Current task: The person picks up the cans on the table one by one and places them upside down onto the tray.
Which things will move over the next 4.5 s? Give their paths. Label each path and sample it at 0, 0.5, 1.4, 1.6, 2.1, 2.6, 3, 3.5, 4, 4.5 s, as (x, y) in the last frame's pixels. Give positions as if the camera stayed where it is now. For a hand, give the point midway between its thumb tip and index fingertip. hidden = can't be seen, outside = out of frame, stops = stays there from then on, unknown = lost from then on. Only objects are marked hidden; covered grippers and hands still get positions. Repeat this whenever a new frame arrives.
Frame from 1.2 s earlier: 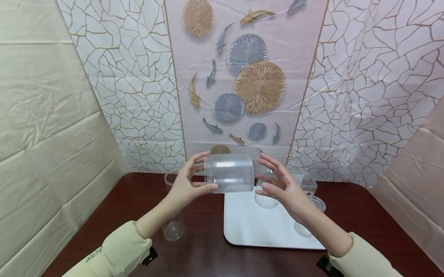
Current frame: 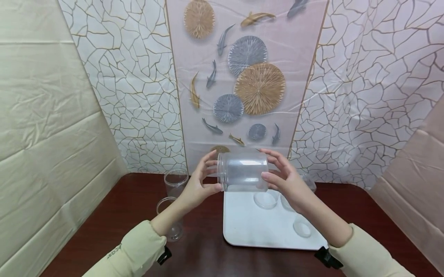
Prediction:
wide clear plastic jar: (243, 172) (244, 171) (246, 171) (246, 171) (248, 171) (251, 169) (254, 171) (255, 171) (263, 173) (264, 178)
left hand: (225, 166) (234, 191) (240, 220) (240, 220) (235, 220) stops

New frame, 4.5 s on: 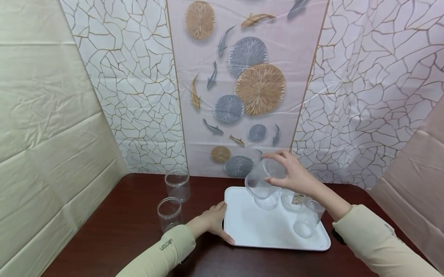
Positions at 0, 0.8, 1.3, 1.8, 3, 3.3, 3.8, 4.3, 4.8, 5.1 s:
wide clear plastic jar: (265, 178) (268, 192) (268, 205) (270, 213) (274, 218) stops
right hand: (267, 168) (266, 182) (266, 194) (268, 201) (271, 209) (272, 209) (273, 210) (274, 210) (265, 203) (262, 202)

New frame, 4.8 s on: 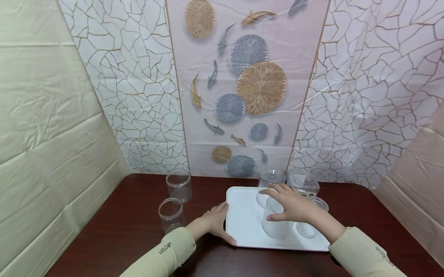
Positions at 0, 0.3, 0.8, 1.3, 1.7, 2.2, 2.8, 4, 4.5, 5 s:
right hand: (267, 203) (264, 202) (255, 204) (257, 203) (261, 207) (268, 209) (271, 210) (265, 207) stops

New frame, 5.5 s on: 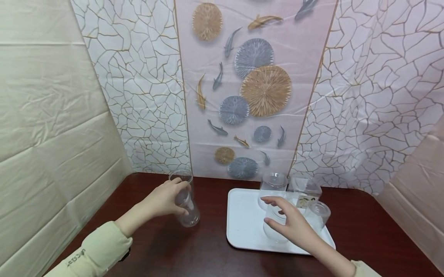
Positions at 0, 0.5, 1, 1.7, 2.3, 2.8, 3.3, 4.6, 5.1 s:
tall narrow clear plastic jar: (185, 206) (194, 203) (204, 197) (218, 188) (231, 189) (239, 189) (241, 189) (250, 179) (250, 177)
left hand: (193, 202) (199, 198) (204, 192) (213, 185) (222, 185) (229, 183) (231, 184) (232, 203) (236, 214)
right hand: (266, 208) (267, 206) (266, 203) (267, 191) (265, 187) (263, 186) (265, 187) (273, 178) (273, 175)

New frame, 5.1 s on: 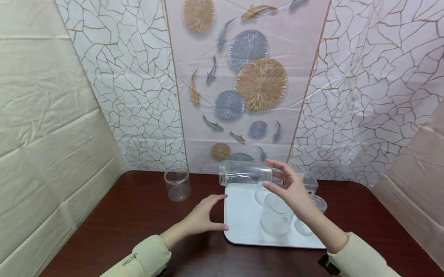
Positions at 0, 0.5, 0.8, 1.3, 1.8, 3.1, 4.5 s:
tall narrow clear plastic jar: (246, 174) (245, 174) (245, 175) (243, 176) (243, 178) (240, 183) (242, 183)
left hand: (233, 210) (233, 217) (233, 221) stops
right hand: (269, 171) (266, 171) (265, 172) (263, 172) (262, 172) (244, 171) (238, 174)

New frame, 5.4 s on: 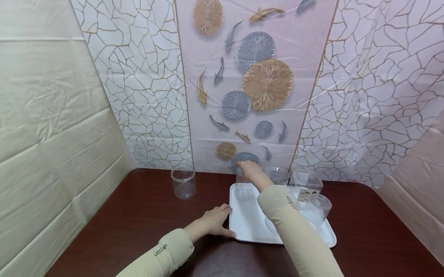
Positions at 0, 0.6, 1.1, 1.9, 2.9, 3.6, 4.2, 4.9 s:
left hand: (238, 221) (239, 222) (239, 221) (238, 221) (238, 221) (235, 215) (226, 204) (211, 178)
right hand: (242, 173) (243, 174) (243, 175) (239, 174) (241, 172) (251, 166) (268, 168) (277, 176)

